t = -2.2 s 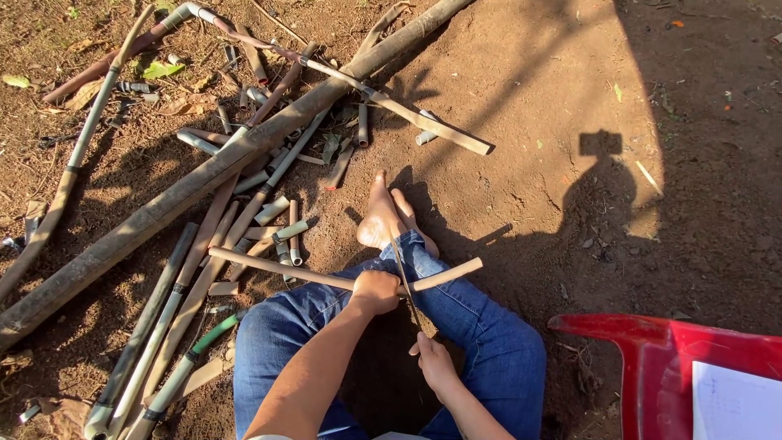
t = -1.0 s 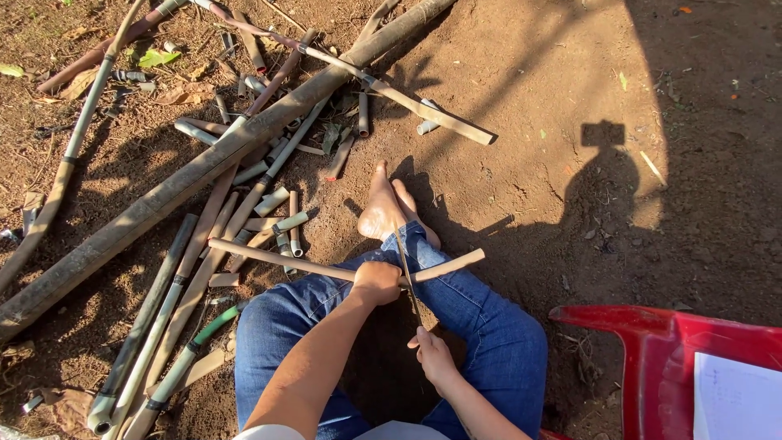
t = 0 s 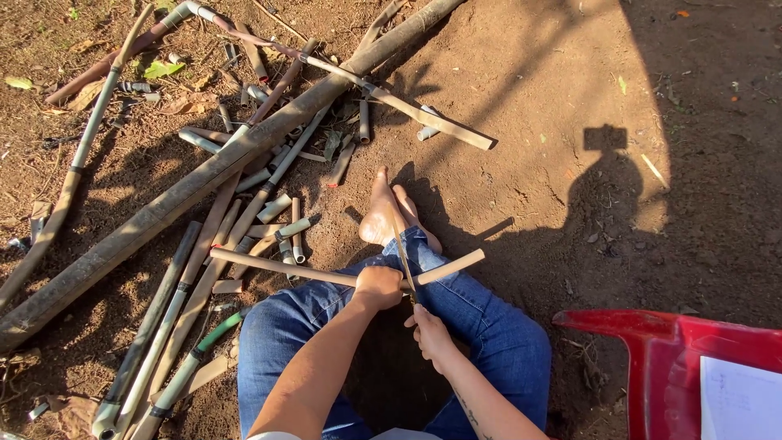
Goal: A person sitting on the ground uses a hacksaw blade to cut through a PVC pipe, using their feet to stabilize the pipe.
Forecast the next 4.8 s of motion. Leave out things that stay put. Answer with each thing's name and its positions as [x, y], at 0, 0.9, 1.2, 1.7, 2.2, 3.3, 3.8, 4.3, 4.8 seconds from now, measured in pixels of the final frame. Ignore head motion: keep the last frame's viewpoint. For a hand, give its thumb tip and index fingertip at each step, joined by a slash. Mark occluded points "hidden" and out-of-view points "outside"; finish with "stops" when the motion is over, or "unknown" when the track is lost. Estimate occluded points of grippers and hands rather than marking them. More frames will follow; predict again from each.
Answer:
hacksaw blade with black handle: [406, 263] [408, 272] [407, 272] [404, 263] [402, 262] [406, 272] [408, 282] stops
right hand: [421, 302]/[408, 326] [428, 316]/[417, 338] [420, 313]/[410, 335] [417, 298]/[408, 320] [419, 300]/[410, 326] [425, 311]/[414, 337] [426, 325]/[413, 351] stops

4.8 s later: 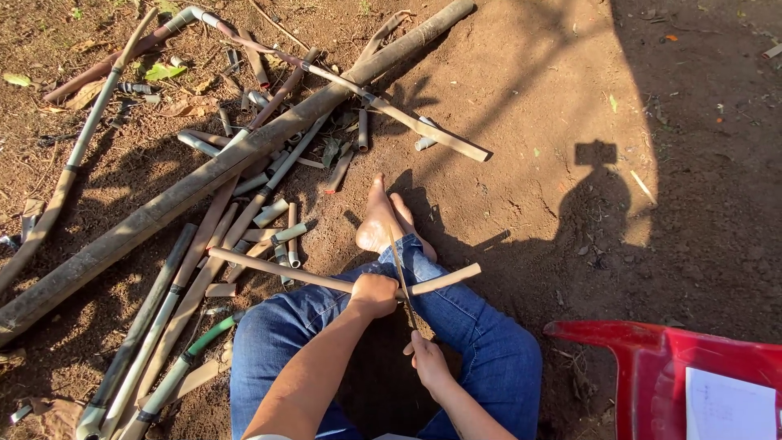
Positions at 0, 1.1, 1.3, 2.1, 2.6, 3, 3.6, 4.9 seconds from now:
long beige PVC pipe: [345, 286] [347, 286] [341, 285] [326, 297] [331, 302] [335, 296] [346, 294] [338, 300]
hacksaw blade with black handle: [403, 285] [404, 279] [405, 284] [407, 298] [408, 295] [407, 300] [410, 301] [440, 287]
left hand: [392, 296]/[384, 299] [392, 298]/[387, 299] [392, 296]/[385, 297] [401, 308]/[385, 309] [401, 316]/[388, 315] [394, 309]/[388, 308] [395, 304]/[389, 305] [399, 295]/[397, 284]
right hand: [418, 331]/[406, 357] [416, 322]/[407, 345] [420, 331]/[407, 355] [419, 321]/[406, 341] [427, 331]/[412, 355] [421, 344]/[411, 365] [426, 352]/[412, 374] [442, 335]/[429, 349]

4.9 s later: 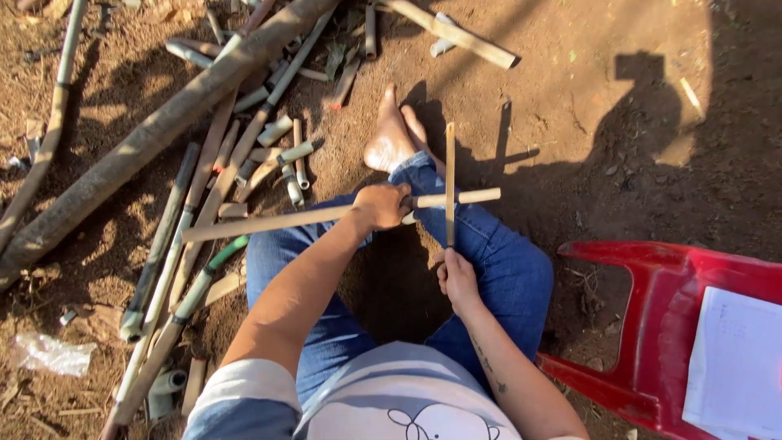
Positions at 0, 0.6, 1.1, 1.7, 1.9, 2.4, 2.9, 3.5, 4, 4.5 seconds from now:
long beige PVC pipe: [342, 213] [340, 207] [334, 207] [331, 205] [329, 203] [330, 204] [332, 217] stops
hacksaw blade with black handle: [450, 199] [431, 200] [422, 196] [410, 183] [415, 194] [411, 181] [406, 188] [402, 191] [397, 189] [402, 194]
left hand: [406, 207]/[404, 196] [409, 203]/[404, 197] [413, 212]/[409, 203] [407, 209]/[400, 206] [406, 207]/[399, 206] [401, 205]/[397, 207] [399, 216]/[396, 216] [397, 222]/[389, 224] [397, 220]/[387, 222] [398, 217]/[392, 217]
right hand: [450, 247]/[435, 260] [448, 258]/[450, 242] [442, 261]/[445, 225] [435, 248]/[431, 211] [440, 265]/[437, 228] [430, 253]/[432, 214] [426, 251]/[426, 217] [418, 257]/[423, 218] [415, 250]/[419, 209] [418, 262]/[426, 218]

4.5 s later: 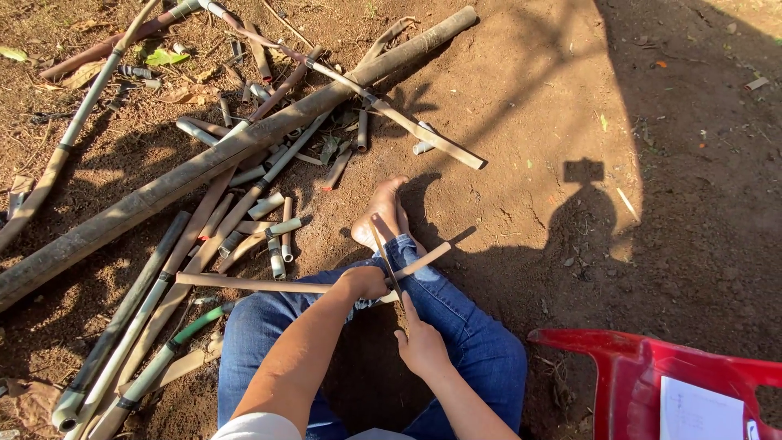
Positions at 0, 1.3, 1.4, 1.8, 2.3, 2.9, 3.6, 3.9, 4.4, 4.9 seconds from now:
right hand: [401, 335]/[410, 292] [395, 335]/[408, 292] [396, 342]/[408, 298] [393, 330]/[404, 289] [400, 347]/[412, 302] [399, 350]/[411, 305] [394, 332]/[405, 289] [399, 359]/[413, 313] [393, 336]/[406, 294] [392, 332]/[405, 289]

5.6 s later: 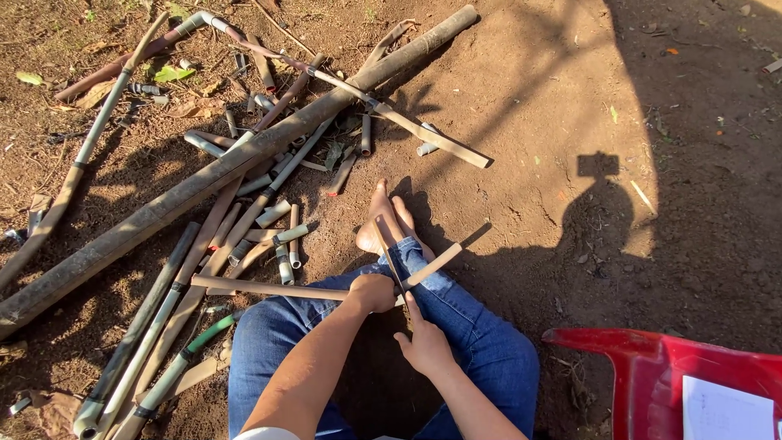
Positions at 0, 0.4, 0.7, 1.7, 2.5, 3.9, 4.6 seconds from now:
long beige PVC pipe: [331, 293] [334, 295] [335, 296] [334, 295] [340, 297] [330, 289] [285, 282]
hacksaw blade with black handle: [393, 270] [398, 281] [395, 273] [388, 270] [399, 276] [413, 297] [521, 328]
left hand: [386, 300]/[380, 301] [384, 303]/[380, 304] [385, 304]/[380, 305] [385, 303]/[381, 303] [389, 306]/[384, 305] [414, 293]/[397, 296] [350, 262]/[335, 270]
right hand: [400, 338]/[413, 295] [404, 354]/[417, 311] [398, 339]/[411, 296] [410, 325]/[410, 290] [407, 343]/[416, 301] [444, 367]/[447, 343] [532, 391]/[540, 373]

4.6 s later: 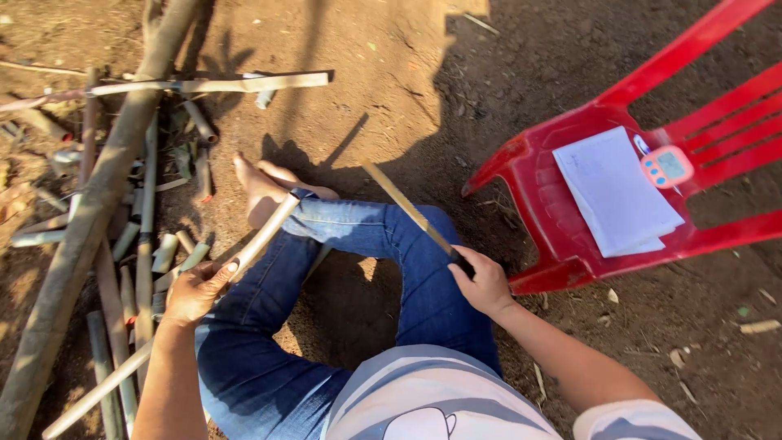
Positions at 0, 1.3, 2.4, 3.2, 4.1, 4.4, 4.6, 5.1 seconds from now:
long beige PVC pipe: [180, 328] [228, 305] [213, 295] [210, 281] [215, 281] stops
hacksaw blade with black handle: [418, 220] [395, 168] [290, 204] [268, 219] [243, 208] [270, 219] [267, 218] [272, 224]
left hand: [235, 266]/[228, 282] [267, 259]/[260, 255] [287, 237]/[283, 242] [276, 225]/[270, 236] [273, 237]/[274, 237] stops
right hand: [452, 264]/[452, 245] [425, 244]/[420, 224] [339, 251]/[331, 221] [327, 267]/[305, 236] [298, 247]/[272, 220] [328, 264]/[306, 235] stops

